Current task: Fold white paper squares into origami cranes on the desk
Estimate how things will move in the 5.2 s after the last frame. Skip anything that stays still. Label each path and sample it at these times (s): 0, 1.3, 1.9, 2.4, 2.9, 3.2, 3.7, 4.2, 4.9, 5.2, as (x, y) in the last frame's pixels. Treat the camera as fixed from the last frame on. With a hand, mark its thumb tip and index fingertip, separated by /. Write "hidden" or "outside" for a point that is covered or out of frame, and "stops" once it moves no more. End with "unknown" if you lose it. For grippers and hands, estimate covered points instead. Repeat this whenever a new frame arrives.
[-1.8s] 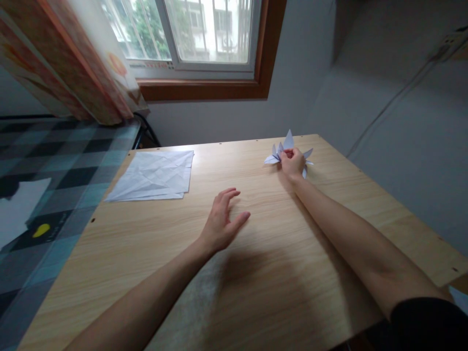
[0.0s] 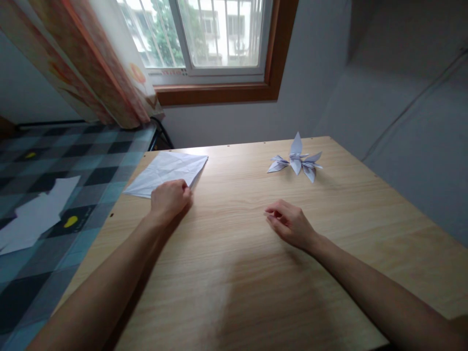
white paper square: (169, 175) (247, 225) (249, 223) (251, 221) (277, 167) (246, 204) (248, 208) (247, 198) (247, 203) (248, 205)
left hand: (186, 189)/(185, 192) (248, 238)/(244, 207) (230, 226)/(221, 195) unknown
right hand: (269, 216)/(266, 216) (245, 229)/(241, 204) (272, 201)/(276, 185) (276, 198)/(274, 193) (290, 192)/(290, 190) (277, 213)/(273, 219) (278, 223)/(268, 214) (275, 204)/(286, 180) (233, 216)/(233, 189) (236, 220)/(235, 196)

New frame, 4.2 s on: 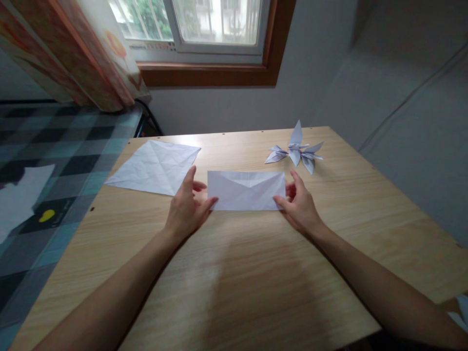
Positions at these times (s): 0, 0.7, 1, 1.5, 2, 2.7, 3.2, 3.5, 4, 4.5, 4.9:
white paper square: (246, 191) (247, 197) (247, 198) (248, 198) (244, 200) (233, 194) (231, 191) (238, 195) (227, 179) (241, 210) (241, 206)
left hand: (215, 198)/(197, 167) (232, 215)/(237, 202) (229, 211)/(233, 194) (227, 210)/(227, 190) (227, 210)/(227, 191) (233, 212)/(240, 199) (237, 216)/(243, 208) (232, 211)/(236, 208) (223, 194)/(220, 188) (225, 204)/(226, 182) (232, 217)/(240, 213)
right hand: (274, 196)/(285, 172) (229, 209)/(229, 181) (232, 214)/(231, 188) (268, 221)/(266, 191) (270, 217)/(264, 220) (263, 206)/(255, 194) (262, 212)/(259, 215) (262, 229)/(250, 229) (268, 211)/(248, 215) (258, 223)/(252, 225) (257, 220)/(264, 222)

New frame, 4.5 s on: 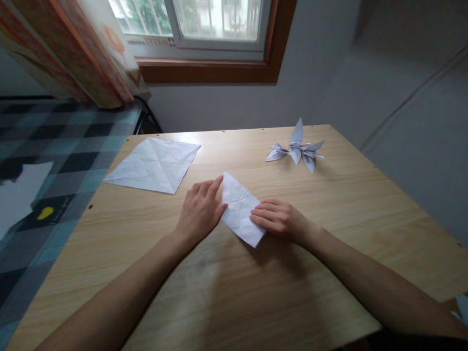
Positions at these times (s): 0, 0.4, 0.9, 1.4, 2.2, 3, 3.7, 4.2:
white paper square: (241, 209) (241, 204) (241, 203) (242, 204) (240, 202) (261, 219) (248, 207) (254, 210)
left hand: (224, 203)/(225, 181) (231, 215)/(239, 212) (236, 217)/(244, 210) (239, 228)/(244, 212) (236, 220)/(236, 221) (243, 212)/(244, 198) (257, 238)/(246, 187) (259, 242)/(249, 190)
right hand: (258, 221)/(252, 224) (256, 218)/(264, 220) (250, 220)/(246, 195) (253, 233)/(249, 202) (261, 217)/(254, 216) (256, 221)/(253, 211) (244, 222)/(247, 200) (255, 211)/(254, 201)

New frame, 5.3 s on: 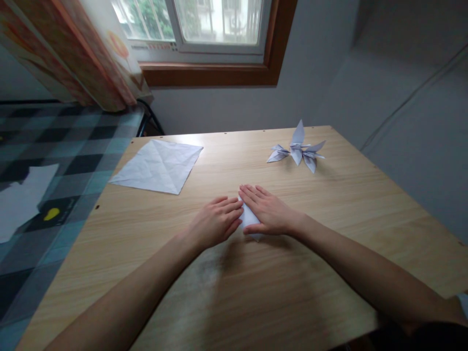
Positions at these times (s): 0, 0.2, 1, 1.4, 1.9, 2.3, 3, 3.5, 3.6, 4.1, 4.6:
white paper square: (249, 215) (252, 213) (243, 208) (245, 205) (246, 204) (246, 202) (256, 211) (250, 205) (249, 203) (250, 209) (252, 206)
left hand: (242, 221)/(244, 213) (241, 221)/(242, 213) (244, 229)/(239, 197) (238, 216)/(237, 202) (240, 221)/(238, 204) (240, 221)/(237, 214) (244, 236)/(246, 219) (244, 226)/(240, 220) (243, 222)/(240, 220) (240, 218)/(244, 217) (243, 218)/(242, 212)
right hand: (242, 234)/(237, 194) (253, 227)/(248, 194) (254, 235)/(255, 216) (258, 218)/(258, 212) (261, 222)/(255, 209) (263, 221)/(254, 210) (275, 202)/(265, 201) (257, 227)/(261, 221) (257, 221)/(262, 222) (262, 213)/(258, 217) (252, 233)/(254, 238)

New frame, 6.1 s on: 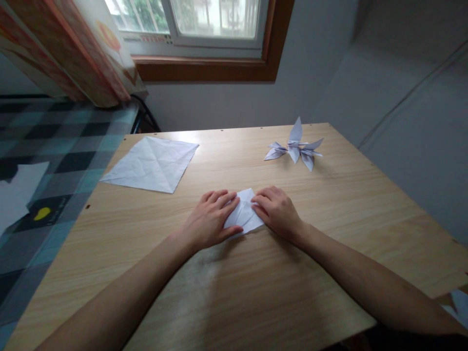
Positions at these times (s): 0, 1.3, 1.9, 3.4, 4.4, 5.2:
white paper square: (245, 211) (244, 208) (246, 207) (241, 202) stops
left hand: (242, 229)/(241, 202) (237, 223)/(241, 199) (233, 216)/(239, 204) (233, 221)/(248, 220) (230, 214)/(238, 206) (239, 214)/(228, 173)
right hand: (252, 207)/(251, 207) (254, 233)/(264, 228) (262, 217)/(261, 220) (243, 224)/(239, 220) (251, 221)/(251, 220) (249, 221)/(239, 214)

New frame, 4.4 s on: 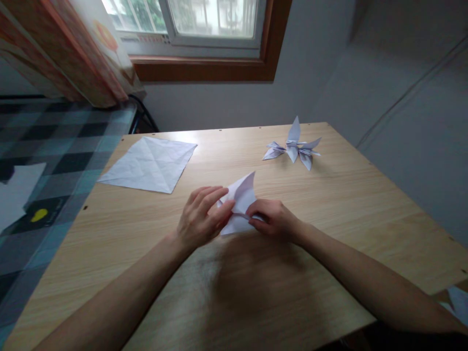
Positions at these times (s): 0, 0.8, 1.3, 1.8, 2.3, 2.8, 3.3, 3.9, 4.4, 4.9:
white paper square: (238, 204) (236, 202) (239, 206) (236, 208) (237, 207) (235, 206) (232, 201) (242, 197) (248, 199) (249, 199)
left hand: (228, 214)/(236, 205) (237, 214)/(226, 173) (234, 231)/(239, 222) (234, 224)/(226, 208) (234, 212)/(223, 210) (231, 208)/(216, 167) (219, 192)/(216, 196) (240, 221)/(236, 215) (232, 219)/(240, 218) (237, 220)/(244, 213)
right hand: (250, 220)/(249, 220) (247, 221)/(237, 214) (245, 222)/(239, 225) (247, 222)/(249, 226) (250, 215)/(245, 216) (254, 216)/(242, 221) (247, 232)/(236, 223) (249, 215)/(240, 213) (264, 208)/(260, 215) (258, 203)/(250, 199)

